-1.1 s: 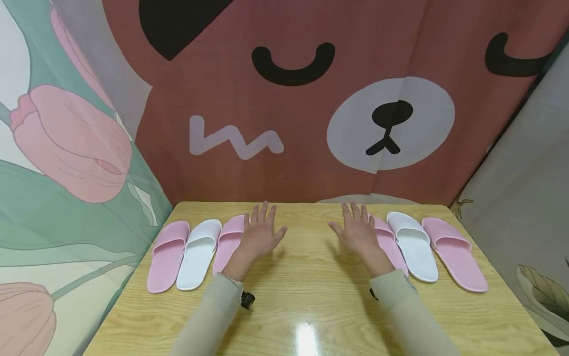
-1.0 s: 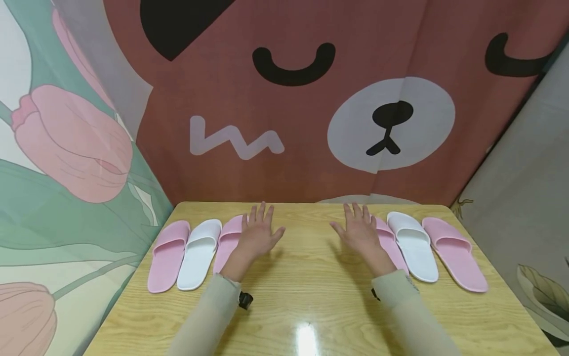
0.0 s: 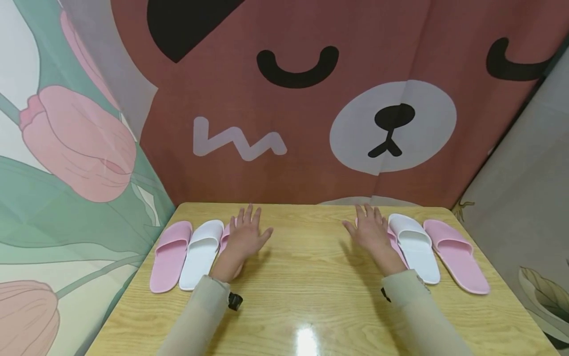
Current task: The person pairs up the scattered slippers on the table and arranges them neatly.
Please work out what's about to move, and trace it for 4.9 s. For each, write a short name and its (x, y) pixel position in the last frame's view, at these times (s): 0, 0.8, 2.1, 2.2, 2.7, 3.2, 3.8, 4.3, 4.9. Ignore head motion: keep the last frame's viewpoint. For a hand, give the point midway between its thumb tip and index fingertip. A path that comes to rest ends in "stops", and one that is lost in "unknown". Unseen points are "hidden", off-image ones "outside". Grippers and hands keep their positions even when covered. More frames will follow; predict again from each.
right hand: (353, 213) (359, 215) (364, 220) stops

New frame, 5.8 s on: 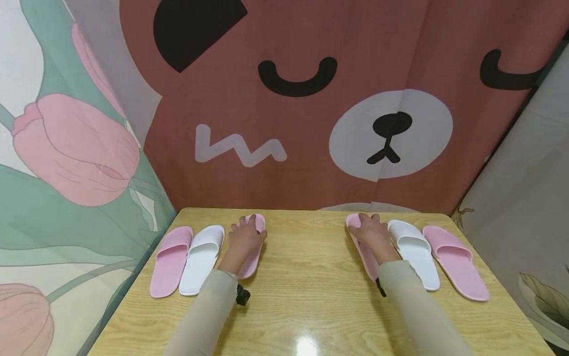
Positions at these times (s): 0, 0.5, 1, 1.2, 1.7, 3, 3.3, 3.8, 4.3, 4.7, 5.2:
pink slipper: (248, 245) (251, 245) (256, 243) (258, 244) (263, 242) (277, 239) (278, 239) (280, 241) (286, 241) (289, 241) (292, 240)
pink slipper: (368, 246) (364, 245) (360, 245) (358, 244) (355, 243) (345, 241) (344, 241) (339, 242) (335, 242) (332, 242) (329, 239)
left hand: (262, 224) (265, 223) (268, 222) (270, 221) (276, 219) (288, 218) (289, 218) (290, 220) (296, 220) (299, 219) (302, 219)
right hand: (357, 221) (354, 219) (351, 218) (350, 217) (347, 216) (339, 214) (338, 214) (334, 216) (330, 216) (329, 216) (325, 214)

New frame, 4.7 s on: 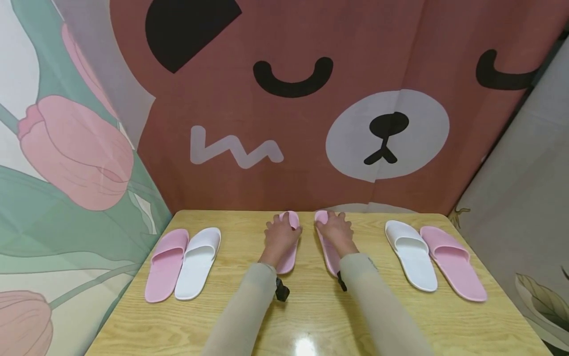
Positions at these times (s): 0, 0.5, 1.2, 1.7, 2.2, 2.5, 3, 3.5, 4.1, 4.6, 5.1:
left hand: (296, 221) (299, 220) (301, 220) (302, 220) (301, 222) (300, 220) (298, 220) (297, 218) (288, 218) (275, 218) (265, 219)
right hand: (326, 217) (323, 215) (319, 219) (319, 219) (318, 220) (319, 220) (323, 218) (329, 217) (344, 209) (352, 207) (361, 207)

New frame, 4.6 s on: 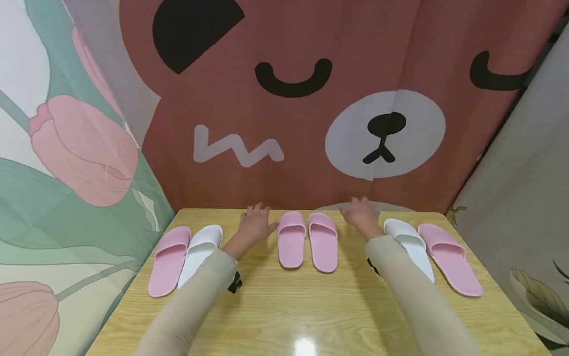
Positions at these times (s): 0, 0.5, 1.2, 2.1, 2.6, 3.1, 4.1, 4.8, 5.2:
left hand: (275, 215) (266, 216) (244, 219) (227, 223) (220, 228) (218, 231) (217, 236) stops
right hand: (351, 205) (360, 205) (378, 207) (390, 213) (394, 218) (398, 224) (396, 226) stops

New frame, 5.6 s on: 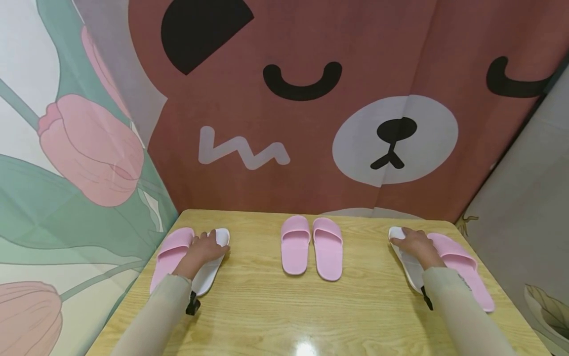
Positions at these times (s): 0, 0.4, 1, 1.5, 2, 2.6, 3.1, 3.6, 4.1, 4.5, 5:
white slipper: (208, 262) (208, 262) (209, 259) (210, 259) (212, 257) (213, 257) (216, 254) stops
white slipper: (415, 261) (415, 261) (412, 259) (411, 258) (410, 257) (406, 255) (402, 253) (395, 250) (389, 248) (385, 246) (376, 242)
left hand: (222, 241) (221, 239) (222, 236) (223, 235) (224, 234) (225, 233) (228, 231) stops
right hand: (401, 234) (402, 233) (400, 231) (399, 229) (398, 229) (395, 227) (390, 224) (384, 223) (379, 222) (375, 219) (368, 216)

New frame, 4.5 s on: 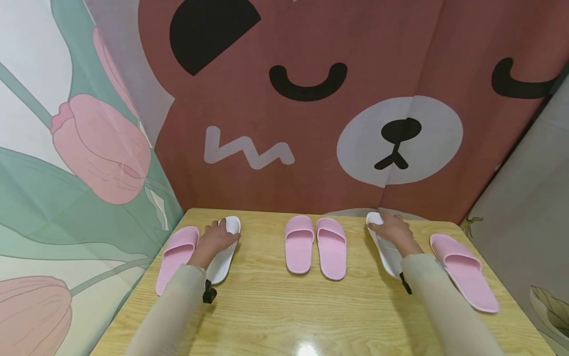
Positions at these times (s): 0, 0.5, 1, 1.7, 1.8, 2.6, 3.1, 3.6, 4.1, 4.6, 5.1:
white slipper: (221, 250) (223, 249) (225, 248) (226, 247) (227, 247) (231, 244) (233, 243) stops
white slipper: (389, 246) (379, 242) (369, 237) (357, 234) (355, 233) (342, 231) (332, 229) (324, 227) (319, 228) (310, 228) (302, 229)
left hand: (233, 227) (233, 226) (234, 225) (236, 224) (236, 224) (240, 223) (242, 222) stops
right hand: (378, 219) (371, 216) (360, 211) (348, 208) (347, 207) (335, 205) (326, 202) (317, 202) (312, 202) (304, 202) (296, 202)

